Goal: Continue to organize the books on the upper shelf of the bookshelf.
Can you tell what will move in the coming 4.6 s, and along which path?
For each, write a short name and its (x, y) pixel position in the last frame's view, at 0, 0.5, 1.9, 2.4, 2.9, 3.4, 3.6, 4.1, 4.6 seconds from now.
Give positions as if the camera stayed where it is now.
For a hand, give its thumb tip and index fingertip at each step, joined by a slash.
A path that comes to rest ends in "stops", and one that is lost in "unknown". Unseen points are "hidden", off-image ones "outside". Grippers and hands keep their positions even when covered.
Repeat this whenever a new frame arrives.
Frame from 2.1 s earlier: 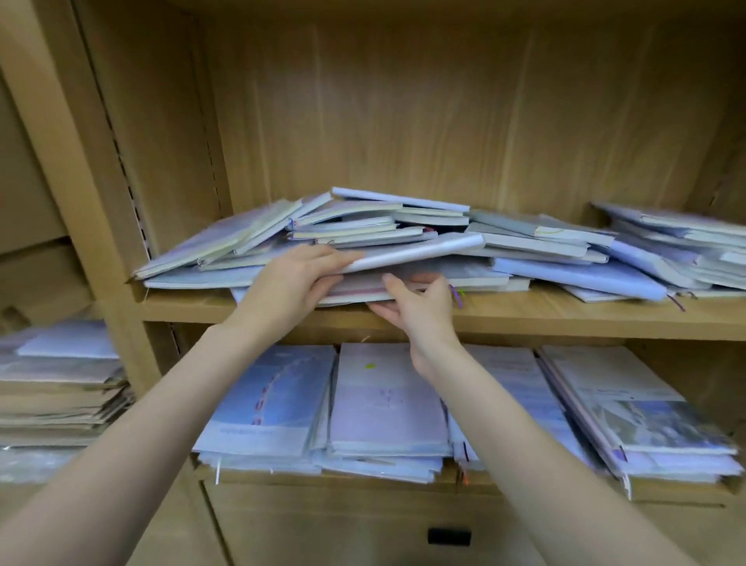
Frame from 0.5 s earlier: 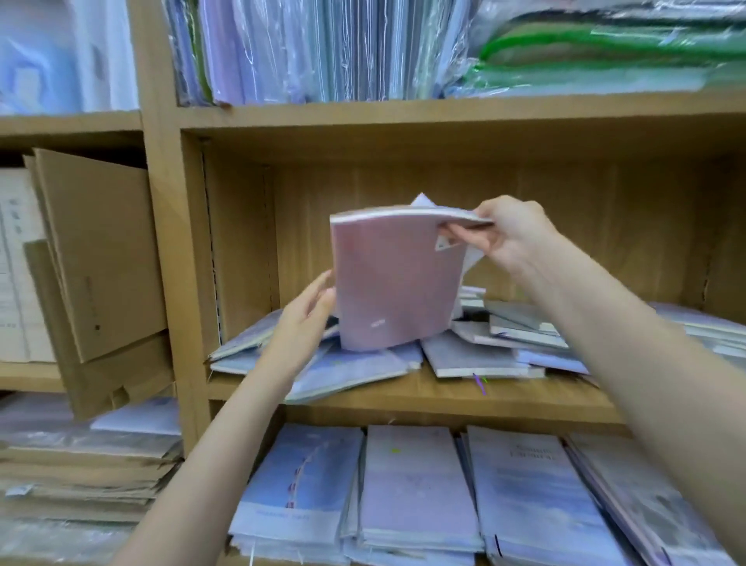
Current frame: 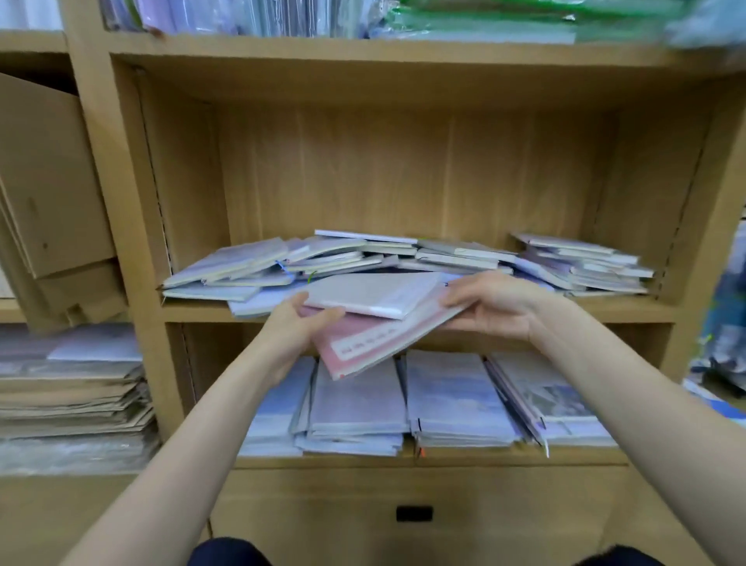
dark red notebook: (373, 333) (366, 386) (355, 403) (348, 387) stops
white notebook: (375, 292) (365, 337) (429, 391) (429, 392) (422, 241) (416, 209) (410, 228) (403, 223) (403, 223)
left hand: (340, 310)/(316, 294) (338, 351)/(301, 327) (344, 448)/(357, 420) (364, 422)/(359, 402) (303, 279)/(316, 267) (283, 292)/(290, 268) (286, 289)/(293, 258) (246, 274)/(244, 255) (251, 233)/(250, 224)
right hand: (439, 308)/(426, 298) (407, 334)/(409, 343) (463, 367)/(467, 367) (455, 363)/(458, 364) (479, 226)/(478, 217) (446, 215)/(458, 209) (433, 236)/(445, 239) (318, 264)/(327, 257) (348, 276)/(340, 264)

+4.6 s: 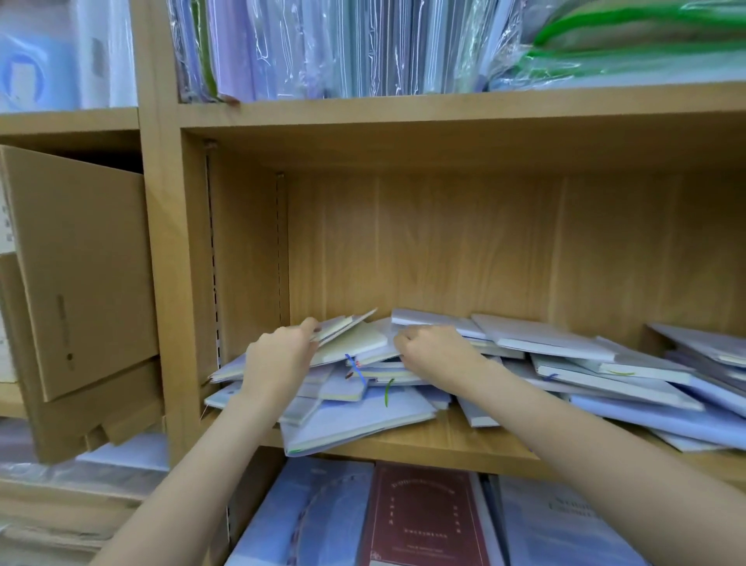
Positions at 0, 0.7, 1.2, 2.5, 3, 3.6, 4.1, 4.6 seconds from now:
pale blue illustrated notebook: (379, 338) (468, 255) (516, 335) (553, 349) (553, 349) (553, 349) (553, 349) (567, 379)
blue notebook with pink sticker: (347, 343) (347, 343) hidden (325, 348) (355, 306) (510, 339) (521, 333) (533, 348)
left hand: (316, 327)/(315, 314) (388, 376)/(391, 351) (401, 356)/(396, 338) (263, 346)/(276, 358) (275, 305)/(288, 277) (465, 351)/(470, 331) (507, 352)/(485, 331) (501, 378)/(482, 356)
right hand: (434, 384)/(427, 372) (536, 236)/(528, 234) (526, 355)/(511, 340) (389, 360)/(367, 357) (424, 345)/(411, 318) (555, 330)/(545, 329) (563, 334)/(566, 327) (580, 401)/(582, 360)

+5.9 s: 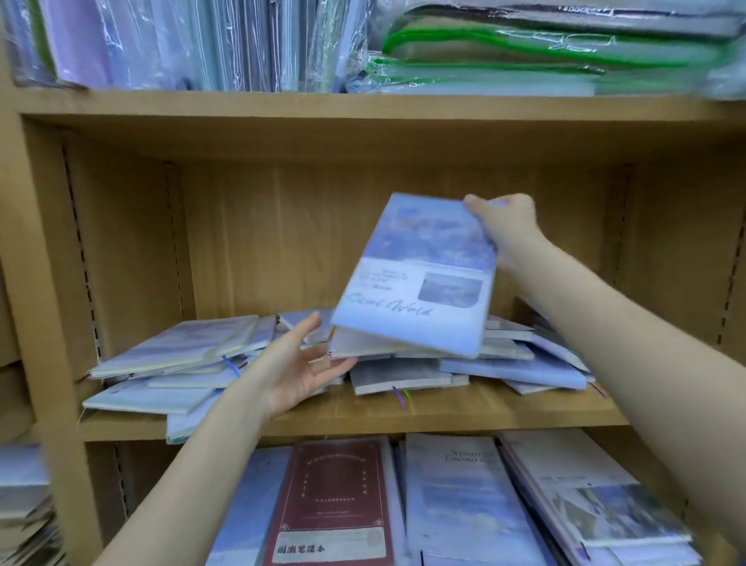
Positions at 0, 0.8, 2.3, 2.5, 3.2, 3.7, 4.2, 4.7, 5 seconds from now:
pale blue illustrated notebook: (371, 344) (394, 346) (556, 276) (634, 270) (593, 316) (588, 312) (606, 286) (607, 296) (607, 295)
blue notebook with pink sticker: (422, 274) (400, 322) (705, 187) (652, 237) (586, 299) (576, 298) (597, 274) (595, 288) (595, 287)
left hand: (329, 318)/(337, 324) (354, 367)/(354, 329) (495, 267)/(500, 271) (561, 260)/(578, 254) (536, 301)/(540, 304) (538, 292)/(549, 306) (562, 298)/(569, 311) (578, 320)/(586, 318) (613, 344)/(608, 314)
right hand: (462, 191)/(479, 203) (422, 337)/(420, 322) outside outside/(721, 217) (626, 318)/(611, 305) (599, 297)/(593, 298) (627, 281)/(635, 279) (628, 297)/(632, 291) (629, 295)/(635, 290)

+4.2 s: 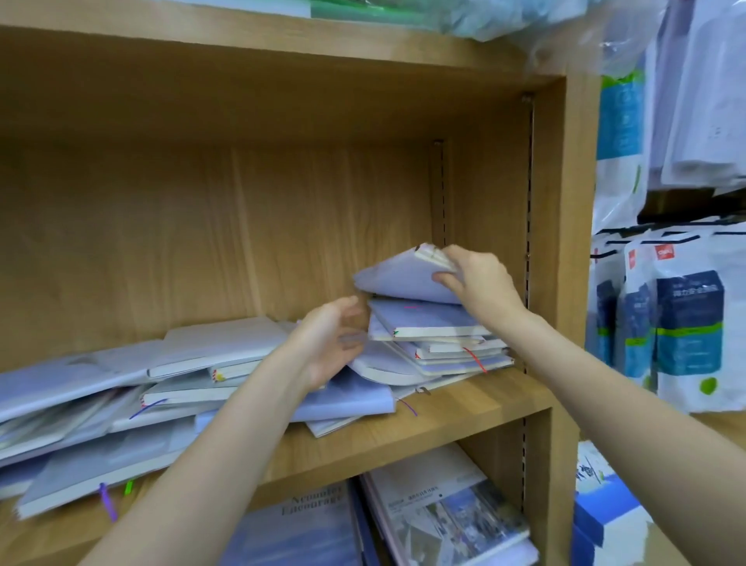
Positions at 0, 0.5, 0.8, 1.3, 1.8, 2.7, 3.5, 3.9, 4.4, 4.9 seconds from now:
pale blue illustrated notebook: (408, 281) (407, 293) (408, 293) (415, 278) (397, 318) (395, 289) (401, 280) (400, 283) (423, 333) (432, 346)
blue notebook with pink sticker: (406, 266) (404, 283) (405, 282) (404, 268) (409, 303) (397, 276) (401, 270) (401, 272) (430, 319) (435, 328)
thick purple-blue notebook: (425, 317) (424, 321) (428, 323) (427, 300) (259, 276) (264, 329) stops
pair of notebooks with red ribbon: (452, 348) (452, 348) (452, 348) (452, 348) (452, 348) (458, 343) (445, 331) (447, 329) (312, 269) (317, 324)
thin lavender notebook with yellow edge: hidden hidden hidden (443, 330) (443, 330) (428, 303) (444, 298) (430, 298) (404, 348) hidden
left hand: (362, 302)/(376, 316) (391, 324)/(396, 321) (427, 348)/(424, 310) (395, 293)/(396, 279) (185, 252)/(183, 233) (431, 348)/(438, 328) (421, 331)/(414, 312) (406, 313)/(414, 309) (256, 255)/(258, 244) (186, 339)/(207, 305)
right hand: (434, 271)/(443, 267) (436, 290)/(442, 282) (437, 288)/(445, 280) (447, 274)/(453, 273) (435, 332)/(433, 307) (452, 294)/(455, 287) (457, 291)/(467, 293) (460, 294)/(458, 283) (447, 368)/(453, 338) (332, 361)/(336, 316)

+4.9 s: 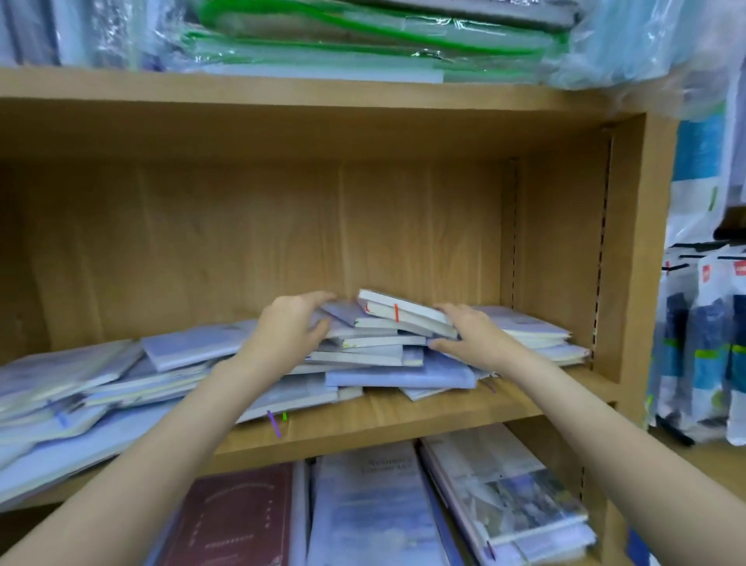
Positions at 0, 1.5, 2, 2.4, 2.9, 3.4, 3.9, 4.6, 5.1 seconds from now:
pair of notebooks with red ribbon: (406, 313) (436, 320) stops
sky-blue notebook with green ribbon: (198, 344) (222, 312) (228, 363) (191, 380) (194, 346) (372, 263) (374, 298) (359, 301) (359, 301)
left hand: (327, 314)/(338, 290) (40, 437)/(38, 383) (26, 464)/(8, 409) (34, 421)/outside (54, 387)/(31, 339) (195, 337)/(198, 312) (190, 433)/(191, 362) outside outside
right hand: (427, 341)/(428, 307) (138, 316)/(170, 331) (217, 391)/(201, 352) (166, 411)/(178, 395) (195, 377)/(215, 330) (379, 266)/(385, 259) (323, 317)/(324, 290) (3, 425)/(16, 366) (52, 351)/(65, 360)

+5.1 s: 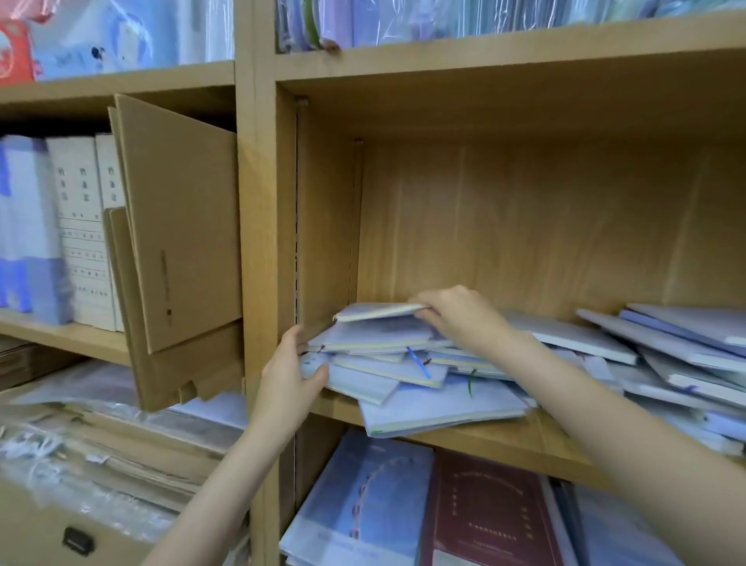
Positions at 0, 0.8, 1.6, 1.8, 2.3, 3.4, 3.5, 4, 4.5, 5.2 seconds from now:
sky-blue notebook with green ribbon: (694, 322) (694, 322) (694, 322) (694, 322) (694, 322) (694, 322) (694, 322) (694, 322) (694, 322) (734, 326)
pair of lavender watercolor notebooks: (379, 315) (413, 298) (506, 342) (521, 330) outside outside outside outside outside outside
left hand: (323, 360)/(303, 317) (340, 348)/(361, 324) (480, 354)/(476, 361) (514, 366)/(506, 340) outside outside outside outside outside (665, 400)/(665, 353)
right hand: (417, 306)/(421, 315) (458, 297)/(452, 290) (564, 378)/(560, 336) (591, 339)/(598, 332) outside outside outside outside outside outside

